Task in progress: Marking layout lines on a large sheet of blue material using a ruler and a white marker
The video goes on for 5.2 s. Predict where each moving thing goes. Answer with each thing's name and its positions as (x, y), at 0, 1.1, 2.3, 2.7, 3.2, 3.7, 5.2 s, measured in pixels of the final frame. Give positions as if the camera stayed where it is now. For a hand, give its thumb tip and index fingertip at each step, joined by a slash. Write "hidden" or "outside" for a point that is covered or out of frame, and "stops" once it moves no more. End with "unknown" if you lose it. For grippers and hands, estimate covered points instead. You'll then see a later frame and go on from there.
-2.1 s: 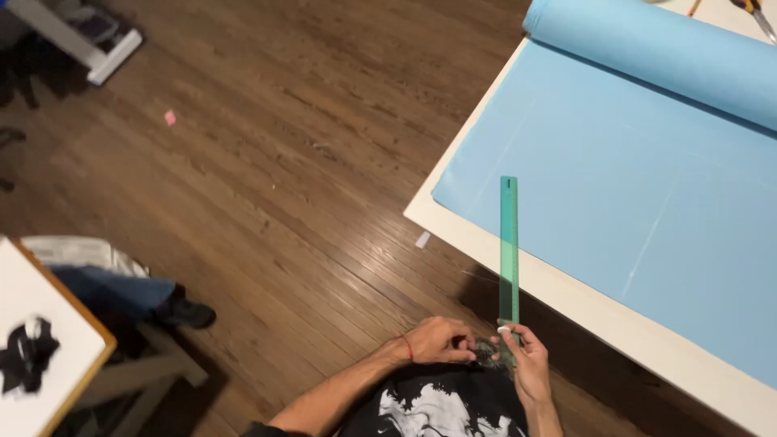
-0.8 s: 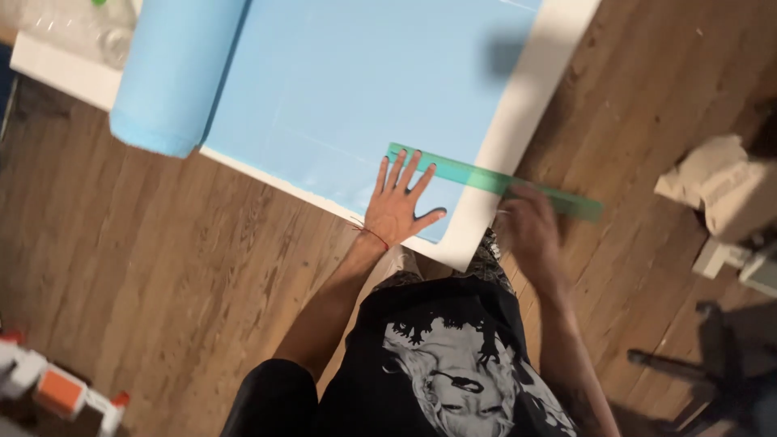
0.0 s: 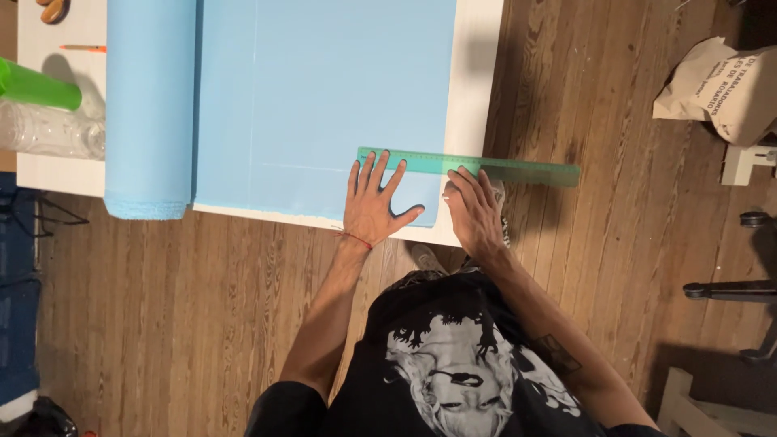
green transparent ruler: (467, 166) (469, 163) (453, 162) stops
white tailor's chalk: (447, 194) (453, 189) (461, 140) (461, 141) (463, 139) (463, 136) (369, 142)
left hand: (426, 208)/(407, 161) (427, 209)/(409, 160) (410, 212)/(403, 165) (410, 212)/(404, 166) (410, 211)/(404, 166) (412, 211)/(404, 166) (414, 222)/(405, 174)
right hand: (443, 197)/(448, 188) (450, 193)/(455, 188) (460, 139)/(464, 132) (460, 140)/(464, 135) (460, 139)/(465, 134) (460, 136)/(463, 130) (371, 149)/(369, 141)

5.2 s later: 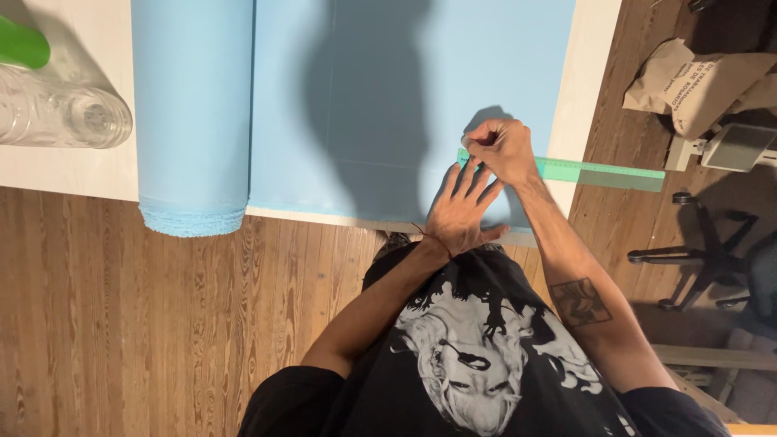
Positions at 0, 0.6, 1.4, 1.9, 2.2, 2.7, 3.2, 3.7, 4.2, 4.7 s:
green transparent ruler: (562, 170) (562, 171) (560, 173) (563, 156) (561, 116) (560, 120) (574, 113) stops
white tailor's chalk: (465, 142) (463, 142) (645, 158) (641, 141) (650, 92) (648, 97) (693, 58) (475, 92) (473, 86) (474, 81)
left hand: (509, 228)/(504, 178) (508, 228)/(503, 181) (510, 236)/(505, 177) (520, 213)/(510, 156) (518, 175)/(510, 117) (514, 180)/(508, 121) (516, 176)/(509, 118) (526, 180)/(511, 125) stops
right hand: (467, 150)/(463, 140) (466, 149)/(464, 141) (653, 153)/(655, 152) (658, 134)/(652, 140) (658, 87)/(660, 86) (652, 93)/(658, 94) (703, 50)/(691, 55) (477, 94)/(477, 88) (477, 88)/(476, 84) (476, 83)/(476, 78)

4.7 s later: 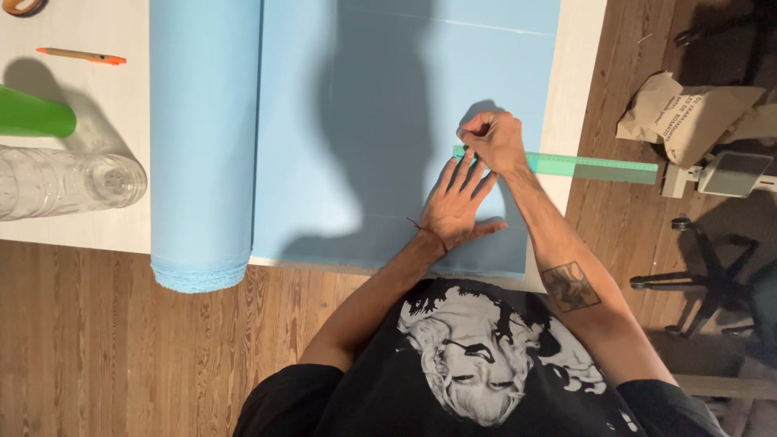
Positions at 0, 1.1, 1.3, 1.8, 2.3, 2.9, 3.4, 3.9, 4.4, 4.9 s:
green transparent ruler: (556, 164) (561, 168) (554, 164) (560, 114) (563, 97) (566, 93) (568, 90) (572, 87) (571, 88) (565, 89)
white tailor's chalk: (460, 134) (633, 147) (624, 168) (629, 124) (635, 106) (637, 102) (639, 98) (616, 70) (472, 69) (467, 69)
left hand: (508, 230)/(497, 173) (507, 228)/(498, 174) (508, 224)/(499, 170) (520, 174)/(512, 116) (510, 156)/(503, 102) (510, 158)/(505, 97) (512, 158)/(506, 95) (513, 158)/(506, 95) (516, 159)/(505, 99) (514, 161)/(502, 101)
right hand: (462, 136)/(462, 130) (642, 138)/(638, 143) (627, 166)/(630, 168) (635, 121)/(635, 121) (639, 102)/(638, 103) (638, 100)/(639, 100) (639, 95)/(640, 96) (619, 65)/(620, 68) (469, 73)/(470, 65) (470, 75)/(468, 65)

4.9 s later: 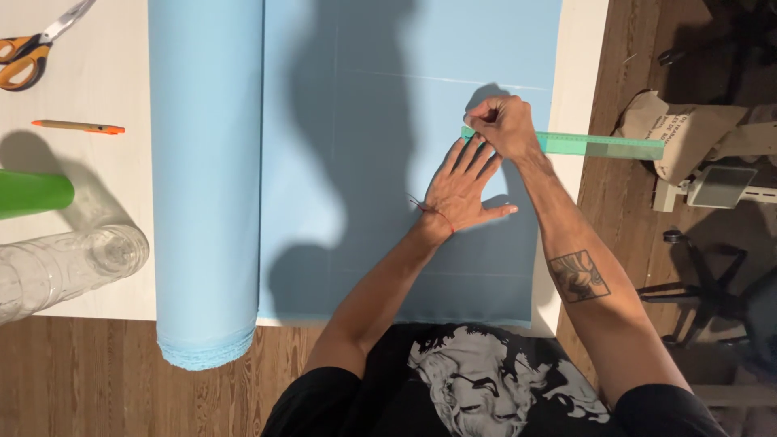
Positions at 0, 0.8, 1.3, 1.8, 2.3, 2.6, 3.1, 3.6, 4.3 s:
green transparent ruler: (565, 143) (567, 143) (568, 144) (563, 148) (456, 197) (440, 191) (445, 187) stops
white tailor's chalk: (466, 119) (467, 117) (497, 100) (635, 140) (495, 273) (457, 286) (435, 318) stops
left hand: (516, 212)/(501, 152) (516, 212)/(503, 152) (513, 215)/(502, 152) (513, 204)/(504, 150) (455, 185)/(434, 135) (442, 197)/(444, 130) (443, 220)/(448, 146) (445, 224)/(452, 145) (447, 224)/(452, 142)
right hand: (468, 124)/(467, 115) (468, 121)/(467, 113) (500, 98)/(503, 85) (642, 129)/(640, 134) (494, 273)/(486, 265) (448, 283)/(445, 281) (440, 312)/(432, 313) (441, 309)/(433, 310) (441, 312)/(433, 316)

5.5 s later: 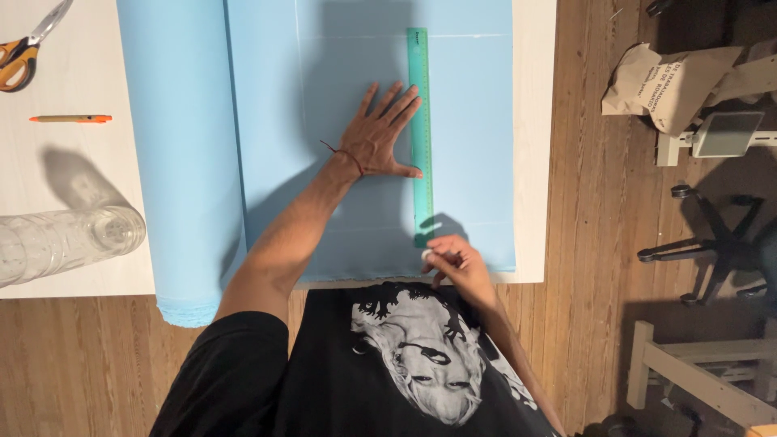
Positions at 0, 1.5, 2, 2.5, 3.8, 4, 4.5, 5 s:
green transparent ruler: (421, 138) (425, 137) (416, 142) (399, 203) (620, 188) (635, 132) (553, 20) (552, 7)
white tailor's chalk: (427, 256) (440, 174) (477, 246) (427, 307) (687, 239) (702, 177) (630, 27) (622, 11)
left hand: (422, 181)/(419, 99) (423, 180)/(424, 102) (417, 184)/(414, 106) (406, 239)/(391, 168) (557, 150)/(543, 137) (572, 94)/(561, 82) (538, 43)/(503, 11) (539, 40)/outside
right hand: (429, 259)/(427, 249) (443, 181)/(448, 185) (474, 249)/(476, 253) (425, 309)/(422, 304) (688, 242)/(684, 242) (705, 175)/(695, 180) (632, 22)/(629, 28) (621, 12)/(615, 10)

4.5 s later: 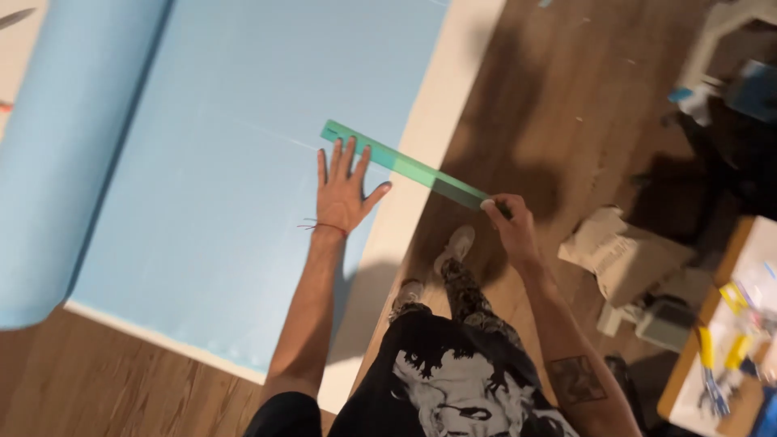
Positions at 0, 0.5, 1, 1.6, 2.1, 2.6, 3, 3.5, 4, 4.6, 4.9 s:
green transparent ruler: (415, 171) (425, 159) (416, 158) (422, 154) (416, 149) (412, 152) stops
white tailor's chalk: (487, 204) (496, 185) (490, 184) (510, 143) (365, 84) (334, 107) (325, 104) (328, 108) (327, 106) (328, 99) (349, 75)
left hand: (393, 186)/(370, 147) (395, 183)/(375, 137) (386, 180)/(372, 138) (387, 176)/(370, 136) (384, 179)/(368, 133) (384, 184)/(368, 136) (381, 175)/(361, 131) stops
right hand: (485, 201)/(489, 204) (492, 187)/(493, 182) (486, 184)/(491, 181) (508, 141)/(512, 149) (362, 83)/(369, 80) (336, 108)/(336, 102) (326, 103)/(332, 104) (330, 106)/(333, 107) (331, 104)/(332, 106) (332, 100)/(331, 102) (347, 74)/(357, 72)

